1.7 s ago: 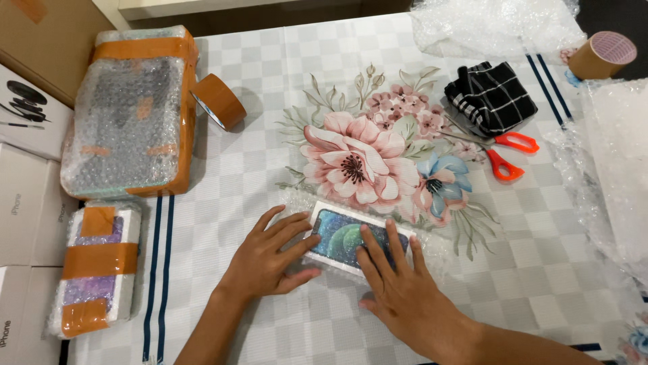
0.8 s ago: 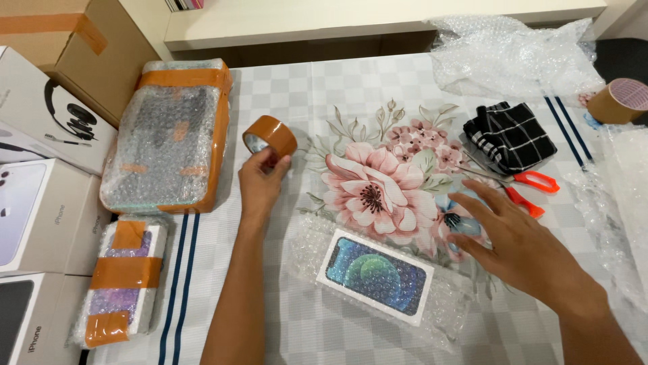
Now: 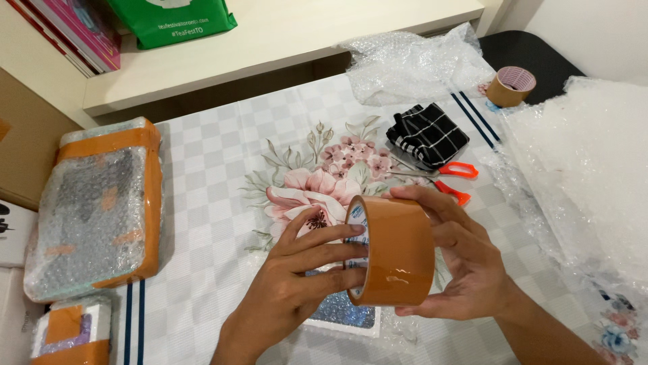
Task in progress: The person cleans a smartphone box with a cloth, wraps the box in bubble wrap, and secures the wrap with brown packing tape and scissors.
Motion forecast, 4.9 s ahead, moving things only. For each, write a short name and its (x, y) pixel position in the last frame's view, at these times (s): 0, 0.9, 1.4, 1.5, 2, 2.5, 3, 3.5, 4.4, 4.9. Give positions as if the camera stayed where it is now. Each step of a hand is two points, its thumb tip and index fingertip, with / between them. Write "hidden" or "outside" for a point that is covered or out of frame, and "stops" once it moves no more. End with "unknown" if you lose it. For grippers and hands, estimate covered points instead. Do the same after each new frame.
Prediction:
brown packing tape roll: (391, 251) (372, 261) (378, 263) (377, 265) (375, 267) (378, 272) (363, 327) (358, 326) (385, 326) (388, 326)
left hand: (341, 275)/(365, 279) (363, 317)/(340, 234) (370, 339)/(348, 257) (374, 351)/(349, 256) (399, 343)/(346, 252) (396, 323)/(346, 255) (362, 326)/(326, 291) (349, 310)/(326, 263) outside/(412, 354) (397, 359)/(395, 299)
right hand: (400, 313)/(406, 241) (391, 313)/(433, 255) (419, 311)/(454, 271) (404, 315)/(454, 291) (427, 327)/(426, 336) (407, 332)/(408, 344) (429, 324)/(440, 221) (394, 346)/(389, 309) (439, 363)/(408, 292) (436, 358)/(385, 298)

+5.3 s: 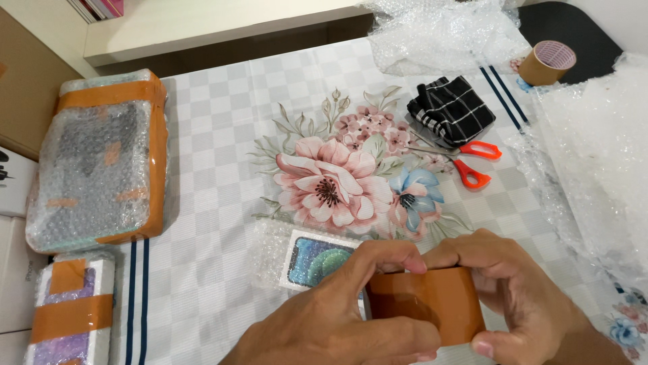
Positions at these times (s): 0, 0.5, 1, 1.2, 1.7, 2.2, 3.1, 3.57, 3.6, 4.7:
brown packing tape roll: (425, 305) (430, 302) (432, 291) (433, 295) (433, 294) (433, 291) (437, 309) (436, 315) (436, 314) (407, 284)
left hand: (418, 355)/(421, 358) (426, 356)/(438, 300) (434, 329)/(395, 332) (431, 337)/(430, 333) (426, 340)/(431, 337) (434, 330)/(393, 338) (428, 332)/(436, 330) (421, 333)/(427, 333) (420, 330)/(426, 332) (372, 250)/(381, 259)
right hand: (472, 339)/(417, 275) (482, 335)/(424, 274) (479, 323)/(422, 266) (481, 327)/(423, 272) (481, 327)/(423, 277) (482, 322)/(420, 266) (475, 313)/(416, 283) (454, 318)/(420, 305) (453, 316)/(418, 304) (417, 247)/(375, 235)

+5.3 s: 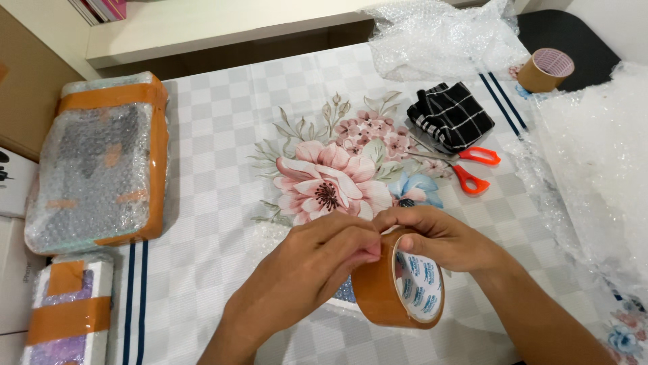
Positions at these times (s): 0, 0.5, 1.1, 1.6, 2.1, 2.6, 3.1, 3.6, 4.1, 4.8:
brown packing tape roll: (399, 279) (399, 276) (385, 246) (387, 241) (378, 235) (376, 229) (379, 228) (344, 209) (339, 213) (350, 217)
orange-handled scissors: (456, 163) (456, 163) (456, 163) (456, 163) (456, 163) (456, 163) (456, 163) (458, 162) (459, 171) (430, 199)
left hand: (367, 250)/(375, 252) (354, 248)/(360, 248) (320, 232)/(340, 236) (330, 226)/(346, 236) (349, 223)/(354, 214) (353, 209)/(356, 204) (361, 211)/(364, 209) (332, 199)/(338, 197) (318, 209)/(334, 197) (329, 220)/(349, 206)
right hand: (402, 241)/(371, 245) (395, 233)/(366, 236) (378, 210)/(360, 224) (381, 206)/(362, 216) (372, 208)/(356, 202) (368, 206)/(361, 198) (371, 202)/(361, 190) (481, 181)/(476, 161) (478, 192)/(477, 166) (449, 221)/(443, 190)

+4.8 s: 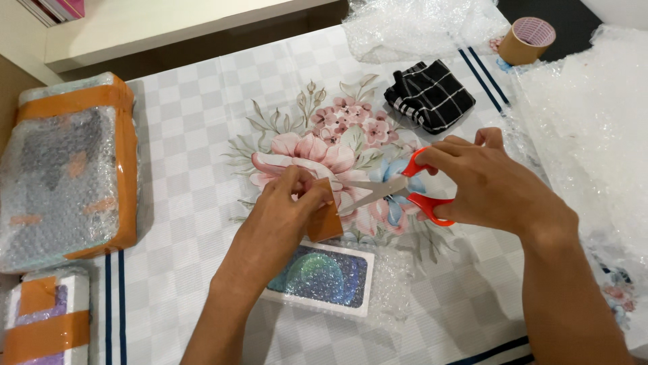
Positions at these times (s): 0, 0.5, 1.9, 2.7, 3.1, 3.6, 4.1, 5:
smartphone box with blue-green picture: (318, 277) (318, 277) (318, 277) (318, 277) (318, 277) (322, 290) (323, 280) (310, 228)
clear bubble wrap sheet: (327, 280) (327, 280) (327, 280) (327, 280) (327, 280) (328, 291) (330, 282) (309, 219)
orange-handled scissors: (402, 187) (377, 197) (396, 175) (398, 172) (396, 187) stops
small strip of brown tape: hidden hidden (321, 182) (337, 189) (354, 196) (416, 138) (403, 146) (396, 141)
left hand: (303, 216)/(321, 199) (302, 214)/(325, 202) (326, 200)/(318, 174) (338, 208)/(330, 181) (354, 212)/(354, 185) (320, 342)/(346, 286) (327, 298)/(342, 277) (277, 225)/(274, 197)
right hand: (428, 207)/(420, 175) (393, 212)/(392, 190) (433, 179)/(430, 182) (428, 173)/(422, 165) (359, 203)/(357, 194) (415, 152)/(413, 137) (401, 173)/(398, 148) (360, 210)/(398, 142)

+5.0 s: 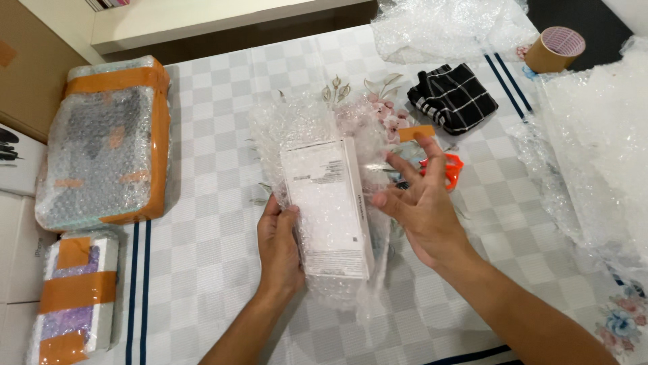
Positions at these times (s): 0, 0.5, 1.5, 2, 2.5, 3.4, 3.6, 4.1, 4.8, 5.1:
smartphone box with blue-green picture: (326, 210) (333, 219) (309, 205) (299, 197) (320, 208) (316, 203) (315, 203) (329, 218) (255, 279) (274, 268)
clear bubble wrap sheet: (326, 203) (330, 207) (306, 199) (299, 194) (319, 203) (313, 195) (310, 197) (329, 210) (280, 277) (279, 280)
small strip of brown tape: (415, 133) (402, 135) (429, 172) (423, 182) (428, 115) (423, 122) (419, 142) (423, 122) (366, 139) (350, 165)
left hand: (294, 206)/(293, 180) (323, 210)/(321, 190) (291, 197)/(288, 177) (295, 200)/(292, 179) (325, 214)/(308, 190) (320, 210)/(298, 183) (323, 213)/(293, 187) (336, 235)/(319, 195) (255, 275)/(260, 254) (276, 266)/(265, 234)
right hand: (376, 194)/(417, 136) (364, 205)/(402, 135) (357, 242)/(415, 175) (361, 236)/(423, 173) (370, 193)/(428, 117) (378, 203)/(431, 132) (373, 211)/(422, 155) (444, 178)/(426, 129) (347, 200)/(373, 141) (345, 212)/(356, 161)

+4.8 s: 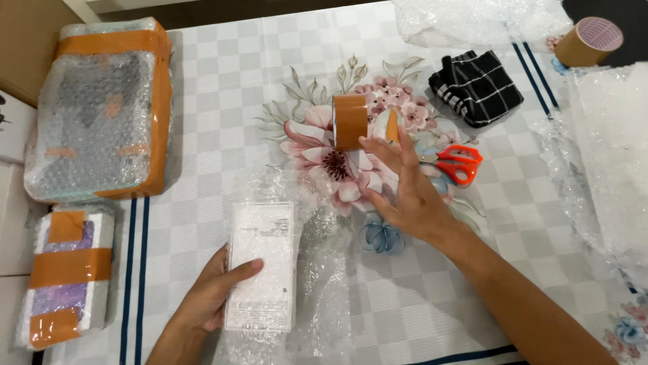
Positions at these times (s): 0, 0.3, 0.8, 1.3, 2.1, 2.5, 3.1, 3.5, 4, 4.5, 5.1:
smartphone box with blue-green picture: (261, 266) (282, 255) (336, 253) (331, 247) (332, 238) (332, 230) (338, 231) (338, 231) (332, 237) (337, 235) (339, 236)
clear bubble wrap sheet: (289, 266) (289, 268) (327, 270) (327, 260) (332, 258) (332, 254) (339, 257) (337, 256) (331, 237) stops
small strip of brown tape: (392, 126) (372, 153) (364, 195) (341, 232) (342, 190) (349, 225) (377, 274) (375, 273) (350, 190) (341, 179) (343, 176)
left hand: (262, 262)/(266, 239) (286, 254)/(273, 220) (340, 252)/(346, 215) (370, 326)/(358, 288) (358, 316)/(359, 293) (327, 266)/(324, 244) (330, 265)/(332, 254) (327, 267)/(336, 256) (355, 319)/(331, 233) (297, 254)/(327, 219) (318, 237)/(323, 217)
right hand: (363, 190)/(401, 129) (361, 202)/(380, 150) (380, 266)/(371, 195) (350, 282)/(344, 234) (361, 263)/(345, 190) (360, 257)/(356, 225) (395, 317)/(386, 272) (391, 285)/(385, 270) (367, 233)/(358, 189) (360, 223)/(351, 180) (359, 219)/(348, 173)

